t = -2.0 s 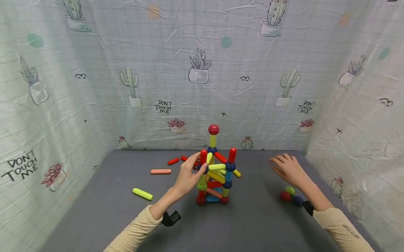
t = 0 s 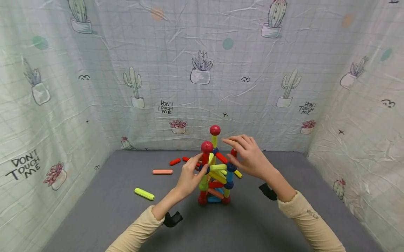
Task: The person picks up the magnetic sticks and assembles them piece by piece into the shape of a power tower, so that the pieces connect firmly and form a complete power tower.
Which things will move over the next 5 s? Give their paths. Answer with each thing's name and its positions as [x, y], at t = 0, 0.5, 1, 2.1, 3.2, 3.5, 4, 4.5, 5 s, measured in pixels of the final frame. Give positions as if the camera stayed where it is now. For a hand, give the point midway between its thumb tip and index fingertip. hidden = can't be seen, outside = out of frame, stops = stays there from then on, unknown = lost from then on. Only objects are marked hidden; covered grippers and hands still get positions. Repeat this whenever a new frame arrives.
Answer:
lime green magnetic ball: [291, 192] [291, 192] [290, 191] [235, 143] stops
long lime green stick: [144, 194] [144, 194] [144, 194] [149, 196] [193, 168] [225, 168] [224, 159] [222, 156] [221, 157]
left hand: [206, 160] [206, 160] [206, 160] [160, 184] [186, 167] [217, 163] [221, 153] [216, 145] [213, 150]
right hand: [223, 150] [278, 178] [285, 190] [235, 146] [232, 157] [232, 157] [233, 156] [231, 159] [227, 158]

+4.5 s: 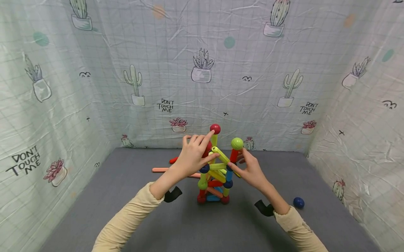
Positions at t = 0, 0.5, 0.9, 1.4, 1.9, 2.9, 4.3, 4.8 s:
magnetic stick tower: [215, 178] [215, 178] [215, 178] [215, 177] [207, 177] [210, 172] stops
red magnetic ball: [205, 145] [204, 144] [204, 145] [204, 145] [197, 132] [206, 128] stops
lime green magnetic ball: [237, 143] [237, 143] [237, 143] [234, 146] [208, 149] [200, 144] stops
long lime green stick: [221, 155] [220, 156] [219, 156] [218, 156] [201, 148] [204, 139] stops
long yellow stick: [237, 172] [237, 172] [237, 172] [237, 172] [237, 172] [237, 172] [218, 155] [212, 150]
left hand: [215, 144] [212, 149] [207, 147] [203, 167] [194, 153] [197, 147] [199, 145] [200, 146]
right hand: [230, 158] [226, 157] [230, 159] [229, 162] [216, 175] [232, 164] [217, 157] [211, 153]

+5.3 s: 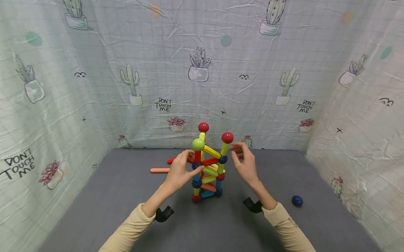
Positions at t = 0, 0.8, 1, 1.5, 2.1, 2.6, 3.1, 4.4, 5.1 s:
magnetic stick tower: [208, 172] [197, 172] [197, 172] [197, 171] [197, 171] [197, 171] [197, 171] [202, 170] [213, 170]
red magnetic ball: [203, 127] [213, 139] [213, 140] [213, 139] [213, 139] [213, 139] [213, 139] [220, 143] [232, 144]
lime green magnetic ball: [198, 144] [188, 128] [189, 128] [188, 128] [188, 128] [188, 128] [188, 128] [201, 127] [215, 127]
long lime green stick: [202, 138] [200, 144] [200, 144] [199, 144] [199, 144] [199, 144] [199, 144] [208, 145] [221, 146]
long yellow stick: [211, 152] [188, 139] [189, 139] [188, 139] [188, 139] [188, 139] [188, 139] [197, 138] [210, 138]
long lime green stick: hidden [218, 167] [218, 167] [218, 167] [221, 164] [226, 147] [201, 155] [205, 155] [217, 155]
left hand: [198, 160] [185, 148] [179, 144] [179, 145] [183, 149] [184, 148] [184, 148] [189, 167] [198, 164]
right hand: [227, 150] [199, 178] [213, 168] [221, 156] [222, 167] [224, 152] [200, 159] [217, 164] [227, 164]

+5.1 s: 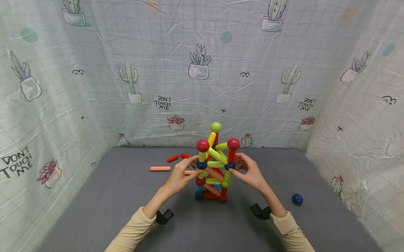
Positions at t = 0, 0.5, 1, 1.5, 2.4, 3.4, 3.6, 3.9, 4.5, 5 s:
magnetic stick tower: [215, 172] [214, 171] [214, 171] [214, 171] [214, 171] [207, 173] [198, 174] [183, 175] [173, 171] [173, 171]
red magnetic ball: [234, 144] [234, 144] [234, 144] [234, 144] [235, 143] [225, 147] [207, 152] [176, 154] [155, 146] [155, 146]
lime green magnetic ball: [216, 127] [216, 127] [216, 127] [216, 127] [216, 127] [217, 128] [212, 131] [198, 135] [186, 133] [186, 133]
long lime green stick: [222, 146] [222, 146] [222, 146] [222, 146] hidden hidden hidden [190, 156] [173, 151] [173, 151]
long yellow stick: [211, 139] [212, 137] [212, 137] [212, 137] [212, 137] [210, 138] [202, 141] [187, 143] [174, 141] [174, 141]
long lime green stick: [218, 156] [218, 156] [218, 156] [218, 156] [218, 156] [207, 157] [193, 158] [170, 156] hidden hidden
short red stick: [173, 158] [173, 158] [174, 161] [180, 134] [223, 143] [209, 145] [193, 145] [170, 143] [156, 134] [156, 134]
left hand: [198, 164] [173, 157] [173, 161] [181, 138] [219, 144] [194, 162] [183, 159] [168, 155] [156, 147] [157, 150]
right hand: [229, 165] [237, 151] [237, 147] [235, 146] [235, 145] [221, 170] [209, 177] [187, 185] [202, 156] [193, 159]

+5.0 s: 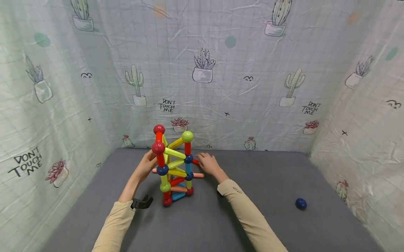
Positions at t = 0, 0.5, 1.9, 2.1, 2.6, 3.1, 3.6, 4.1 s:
short red stick: [191, 165] [191, 165] [191, 165] [191, 165] [200, 161] [207, 158] [174, 140] [174, 142]
short red stick: [196, 162] [198, 162] [223, 178] stops
long salmon pink stick: [217, 170] [222, 172] [241, 174] stops
left hand: [161, 151] [161, 151] [146, 140] [147, 142] [151, 144] [159, 148] [164, 148] [168, 146]
right hand: [196, 161] [200, 165] [206, 164] [203, 166] [192, 170] [204, 159] [175, 141] [184, 139]

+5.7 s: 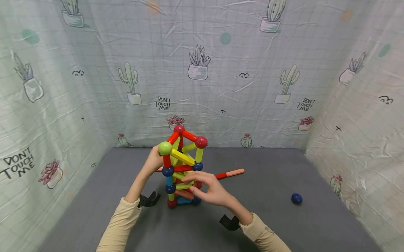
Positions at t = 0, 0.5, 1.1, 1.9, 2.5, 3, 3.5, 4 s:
short red stick: [221, 176] [221, 176] [220, 177] [183, 145] stops
long salmon pink stick: [235, 172] [235, 172] [243, 171] [240, 177] [240, 177] [240, 177] [240, 177] [241, 180]
right hand: [186, 183] [219, 176] [221, 175] [185, 146] [198, 144] [196, 146] [224, 168] [240, 178]

